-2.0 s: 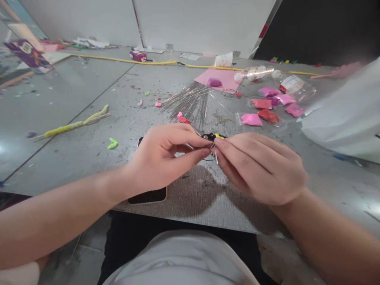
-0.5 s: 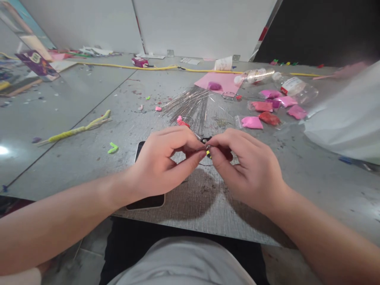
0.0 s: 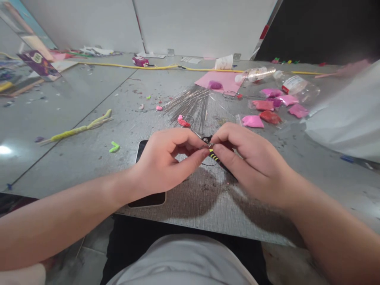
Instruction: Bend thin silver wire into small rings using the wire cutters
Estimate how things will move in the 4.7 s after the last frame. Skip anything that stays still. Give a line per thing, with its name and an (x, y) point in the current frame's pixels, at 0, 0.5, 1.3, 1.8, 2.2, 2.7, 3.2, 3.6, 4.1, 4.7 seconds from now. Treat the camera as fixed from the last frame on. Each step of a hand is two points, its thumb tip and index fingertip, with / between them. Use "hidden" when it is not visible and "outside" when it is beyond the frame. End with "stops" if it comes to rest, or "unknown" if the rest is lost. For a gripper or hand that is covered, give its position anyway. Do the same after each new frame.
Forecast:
thin silver wire piece: (210, 149) (206, 147) (206, 155) (204, 158) (205, 149) (203, 143) (204, 145) (207, 150) (206, 147) (203, 149)
left hand: (209, 155)/(206, 159) (209, 152)/(202, 155) (206, 159)/(202, 162) (202, 163)/(199, 169) (203, 154)/(200, 158) (203, 143)/(200, 148) (203, 147)/(200, 150) (207, 152)/(201, 155) (207, 150)/(201, 151) (204, 150)/(197, 156)
right hand: (215, 147)/(214, 156) (210, 148)/(208, 153) (216, 156)/(219, 166) (208, 157)/(215, 167) (204, 143)/(210, 152) (209, 146)/(204, 142) (210, 150)/(204, 146) (209, 152)/(207, 152) (207, 147)/(205, 148) (207, 149)/(207, 157)

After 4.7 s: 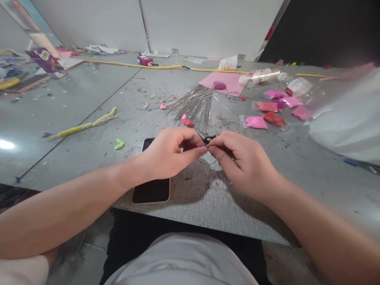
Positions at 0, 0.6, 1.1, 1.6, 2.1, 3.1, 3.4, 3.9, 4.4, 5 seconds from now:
left hand: (209, 149)/(202, 155) (210, 154)/(203, 156) (210, 153)/(201, 155) (210, 154)/(204, 152) (211, 151)/(205, 148) (213, 146)/(209, 141) (212, 153)/(211, 143) (211, 156)/(217, 147) (207, 158)/(205, 150) (216, 147)/(202, 148)
right hand: (212, 148)/(211, 156) (214, 148)/(212, 155) (214, 148)/(211, 155) (214, 147)/(211, 153) (215, 146)/(210, 145) (214, 145)/(209, 137) (216, 142)/(209, 138) (221, 144)/(208, 136) (224, 143)/(216, 138) (217, 150)/(215, 151)

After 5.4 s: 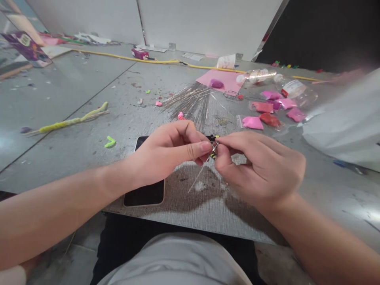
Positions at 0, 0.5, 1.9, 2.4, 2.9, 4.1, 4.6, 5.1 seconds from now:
thin silver wire piece: (212, 152) (212, 146) (215, 158) (207, 153) (194, 130) (174, 111) (177, 117) (177, 118)
yellow and black wire cutters: (216, 144) (216, 144) (216, 144) (216, 144) (226, 139) (208, 149) (208, 146) (207, 146)
left hand: (217, 147)/(196, 152) (210, 156)/(206, 149) (211, 160)/(210, 157) (204, 156)/(203, 154) (191, 132)/(193, 124) (180, 106)/(171, 104) (183, 104)/(174, 105) (184, 105)/(174, 106)
right hand: (225, 147)/(212, 154) (221, 147)/(210, 154) (216, 155)/(218, 168) (218, 173)/(219, 136) (235, 157)/(235, 159) (216, 183)/(221, 183) (215, 176)/(224, 179) (214, 179)/(225, 184)

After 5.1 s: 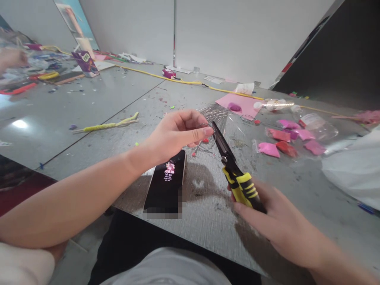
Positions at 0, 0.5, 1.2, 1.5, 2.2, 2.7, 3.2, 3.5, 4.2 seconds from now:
thin silver wire piece: (207, 140) (207, 141) (207, 143) (202, 131) (200, 138) (208, 137) (207, 140) (208, 141) (207, 144)
yellow and black wire cutters: (234, 170) (234, 172) (231, 167) (248, 157) (246, 155) (248, 150) (246, 154) (243, 158) (246, 152)
left hand: (217, 132)/(205, 129) (214, 134)/(204, 129) (216, 136)/(204, 132) (210, 125)/(201, 120) (209, 127)/(215, 124) (214, 142)/(213, 133) (213, 139)/(212, 141) (210, 144)/(210, 146) (217, 146)/(211, 146)
right hand: (232, 200)/(242, 208) (228, 198)/(239, 208) (240, 196)/(237, 182) (247, 196)/(236, 173) (246, 173)/(255, 149) (256, 166)/(270, 143) (255, 168)/(264, 152) (252, 172)/(254, 156) (238, 160)/(255, 164)

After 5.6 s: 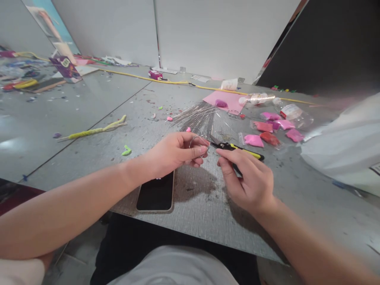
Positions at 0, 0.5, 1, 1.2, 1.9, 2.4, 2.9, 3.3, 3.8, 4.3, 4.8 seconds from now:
thin silver wire piece: (205, 152) (213, 153) (209, 159) (209, 161) (212, 168) (214, 159) (214, 161) (217, 159) (215, 164) stops
left hand: (210, 149)/(208, 148) (213, 158)/(210, 152) (207, 164)/(205, 157) (206, 167)/(206, 161) (210, 173)/(209, 169) (214, 170)/(211, 160) (213, 152)/(213, 161) (213, 154)/(215, 152) (213, 161)/(212, 158) (211, 147)/(207, 158) (214, 154)/(209, 163)
right hand: (223, 162)/(214, 154) (219, 157)/(217, 155) (214, 163)/(211, 161) (212, 162)/(210, 163) (213, 165)/(216, 168) (214, 161)/(215, 166) (219, 157)/(219, 162) (223, 151)/(223, 147) (224, 152)/(219, 164) (223, 153)/(224, 165) (217, 154)/(218, 160)

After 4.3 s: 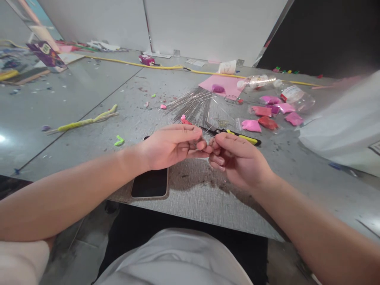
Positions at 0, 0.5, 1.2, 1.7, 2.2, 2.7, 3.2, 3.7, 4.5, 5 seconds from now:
left hand: (203, 131)/(198, 143) (207, 138)/(202, 149) (205, 134)/(199, 143) (206, 139)/(202, 149) (206, 143)/(201, 151) (207, 140)/(203, 152) (207, 138)/(201, 148) (210, 142)/(201, 146) (206, 141)/(205, 144) (203, 132)/(199, 139)
right hand: (215, 137)/(217, 149) (210, 139)/(212, 145) (215, 144)/(210, 140) (214, 146)/(208, 140) (220, 144)/(209, 143) (219, 143)/(214, 140) (220, 142)/(216, 140) (213, 140)/(210, 142) (214, 137)/(213, 148) (206, 154)/(211, 148)

